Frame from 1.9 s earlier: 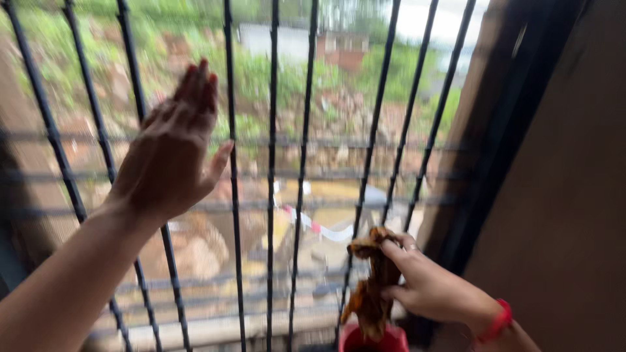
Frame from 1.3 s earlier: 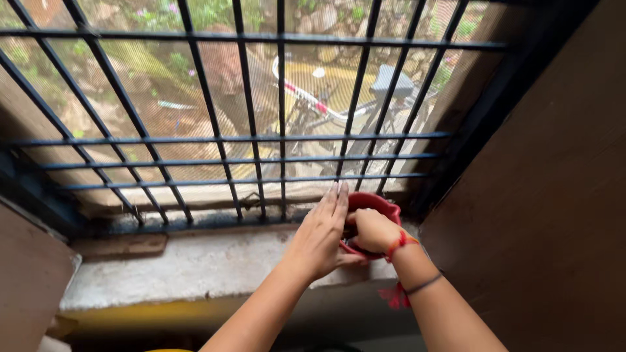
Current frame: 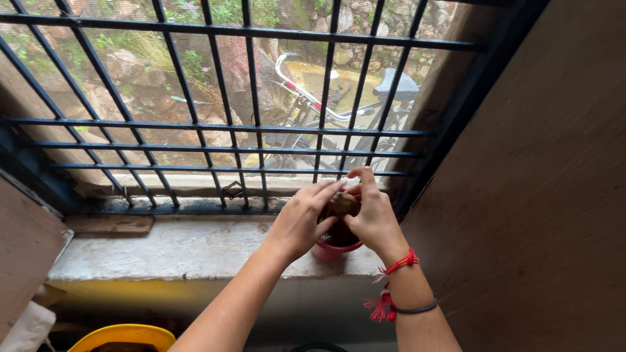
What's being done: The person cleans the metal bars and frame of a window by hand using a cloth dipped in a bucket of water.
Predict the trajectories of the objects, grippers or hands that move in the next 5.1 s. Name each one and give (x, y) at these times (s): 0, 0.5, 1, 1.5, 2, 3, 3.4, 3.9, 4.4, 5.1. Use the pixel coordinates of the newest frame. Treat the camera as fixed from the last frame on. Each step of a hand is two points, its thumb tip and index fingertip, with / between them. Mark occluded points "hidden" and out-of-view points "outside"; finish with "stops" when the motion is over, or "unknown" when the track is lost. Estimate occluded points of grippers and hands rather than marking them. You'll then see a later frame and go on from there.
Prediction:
brown cleaning cloth: (341, 205) (333, 205) (334, 191) (343, 209) (346, 207) (350, 204) (350, 212) (337, 206) (335, 208) (334, 184)
left hand: (333, 221)/(340, 182) (329, 208)/(329, 189) (331, 198)/(323, 185) (332, 216)/(326, 201) (336, 223)/(339, 202) (338, 215)/(325, 174) (347, 216)/(337, 155) (342, 209)/(322, 157) (340, 214)/(321, 161) (327, 188)/(326, 174)
right hand: (345, 212)/(350, 175) (340, 212)/(340, 188) (342, 192)/(337, 176) (352, 184)/(338, 189) (349, 175)/(339, 191) (374, 170)/(352, 200) (347, 193)/(327, 182) (334, 182)/(336, 195) (345, 173)/(346, 202) (341, 186)/(334, 176)

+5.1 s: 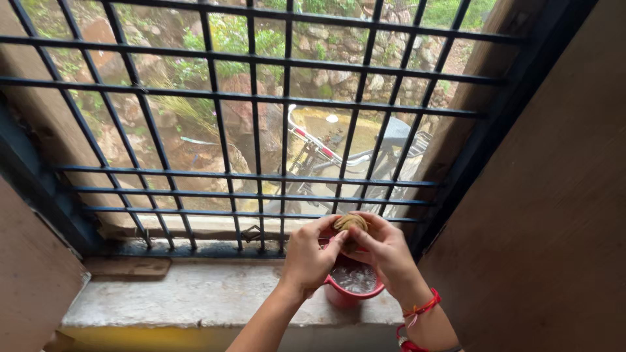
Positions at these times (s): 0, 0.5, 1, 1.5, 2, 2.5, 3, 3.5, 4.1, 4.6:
brown cleaning cloth: (350, 227) (340, 227) (333, 236) (318, 236) (327, 229) (323, 245) (315, 257) (278, 242) (255, 243) (253, 237)
left hand: (344, 232)/(342, 217) (325, 241)/(333, 220) (319, 245)/(317, 230) (306, 233)/(300, 211) (313, 248)/(302, 245) (289, 194)/(302, 196) (263, 205)/(301, 236) (254, 204)/(205, 178) (223, 194)/(225, 203) (239, 178)/(266, 175)
right hand: (357, 229)/(349, 219) (345, 225)/(347, 213) (336, 237)/(339, 223) (341, 245)/(338, 229) (361, 227)/(367, 204) (378, 212)/(354, 192) (347, 226)/(324, 221) (330, 234)/(329, 227) (311, 232)/(287, 205) (310, 295)/(274, 221)

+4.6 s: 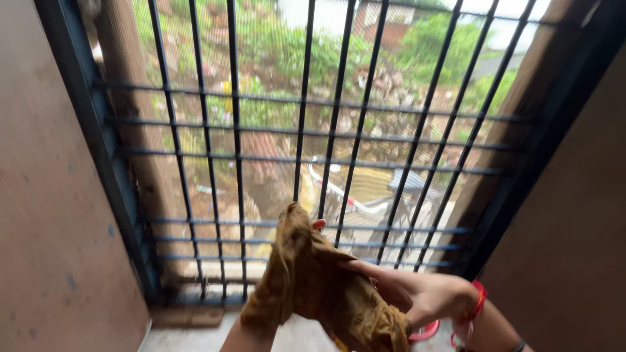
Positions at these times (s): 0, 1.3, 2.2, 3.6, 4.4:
brown cleaning cloth: (323, 284) (377, 171) (387, 135) (365, 107) (341, 129)
left hand: (303, 230)/(322, 227) (314, 208)/(279, 166) (305, 208)/(282, 164) stops
right hand: (396, 333)/(343, 268) (348, 179)/(368, 158) (361, 142)/(375, 128) (349, 111)/(349, 101) (337, 152)/(324, 128)

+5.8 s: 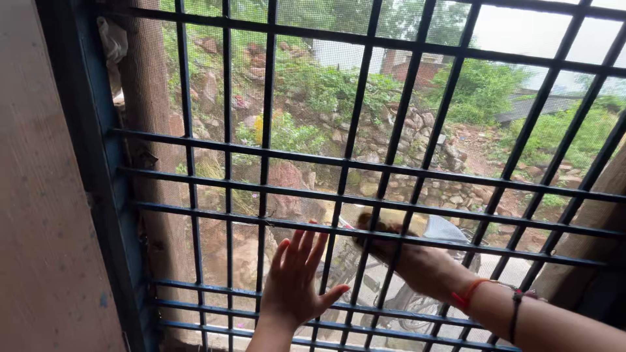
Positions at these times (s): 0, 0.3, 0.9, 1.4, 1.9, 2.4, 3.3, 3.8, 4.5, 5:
brown cleaning cloth: (375, 233) (388, 278) (389, 228) (369, 279) (411, 288) (420, 252) (447, 227) (431, 219) (504, 325) (515, 302)
left hand: (347, 288)/(321, 229) (350, 290)/(324, 232) (350, 289)/(324, 233) (353, 291)/(329, 232) (353, 286)/(330, 229) (352, 281)/(330, 227) (352, 280)/(331, 226) (353, 282)/(331, 226) (351, 282)/(326, 225) (399, 338)/(364, 268)
right hand: (392, 252)/(358, 240) (412, 287)/(388, 284) (409, 260)/(377, 235) (399, 285)/(370, 287) (438, 301)/(448, 300) (435, 280)/(401, 253) (432, 273)/(435, 226) (423, 256)/(415, 215) (513, 336)/(493, 294) (517, 341)/(494, 311)

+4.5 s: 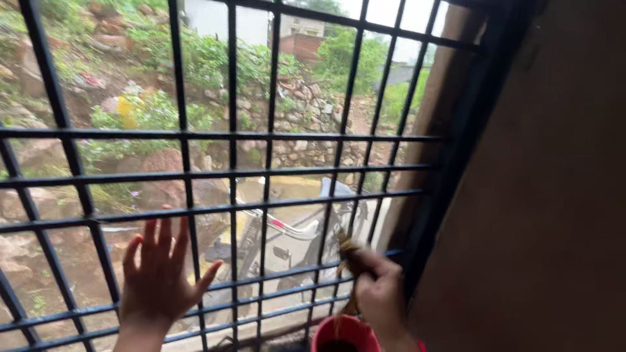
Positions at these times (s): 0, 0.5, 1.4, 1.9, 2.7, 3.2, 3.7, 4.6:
brown cleaning cloth: (354, 262) (365, 240) (390, 215) (381, 232) (395, 214) (398, 212) (392, 186) (385, 213)
left hand: (219, 266)/(182, 215) (276, 301)/(235, 248) (333, 265)/(304, 193) (330, 262)/(301, 195) (330, 260)/(303, 195) stops
right hand: (361, 268)/(344, 240) (367, 271)/(351, 252) (389, 244)/(379, 218) (385, 259)/(372, 230) (391, 234)/(395, 206) (385, 226)/(397, 204) (381, 218)/(380, 185) (382, 234)/(370, 207)

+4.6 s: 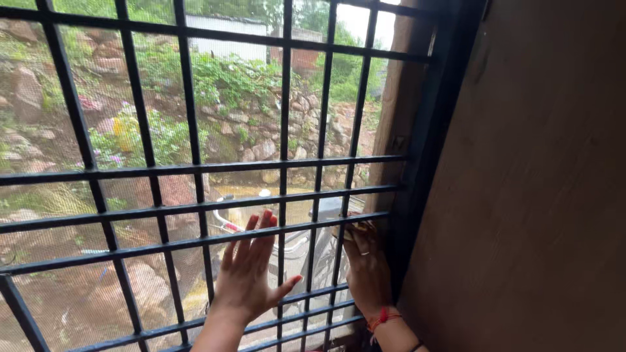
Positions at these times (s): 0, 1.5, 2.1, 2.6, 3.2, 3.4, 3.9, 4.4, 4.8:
brown cleaning cloth: (358, 231) (368, 232) (361, 260) (346, 318) outside (273, 342) (147, 280) (136, 295) (146, 301)
left hand: (300, 277)/(270, 217) (301, 278)/(272, 219) (302, 280)/(271, 222) (303, 281)/(276, 226) (258, 340)/(250, 331) outside/(263, 349) outside outside/(16, 335) outside/(13, 343)
right hand: (356, 252)/(343, 226) (358, 254)/(351, 224) (355, 288)/(342, 271) (349, 305)/(364, 283) (293, 329)/(298, 309) (291, 338)/(261, 347) (127, 332)/(92, 304) (116, 325)/(102, 307) (121, 316)/(126, 296)

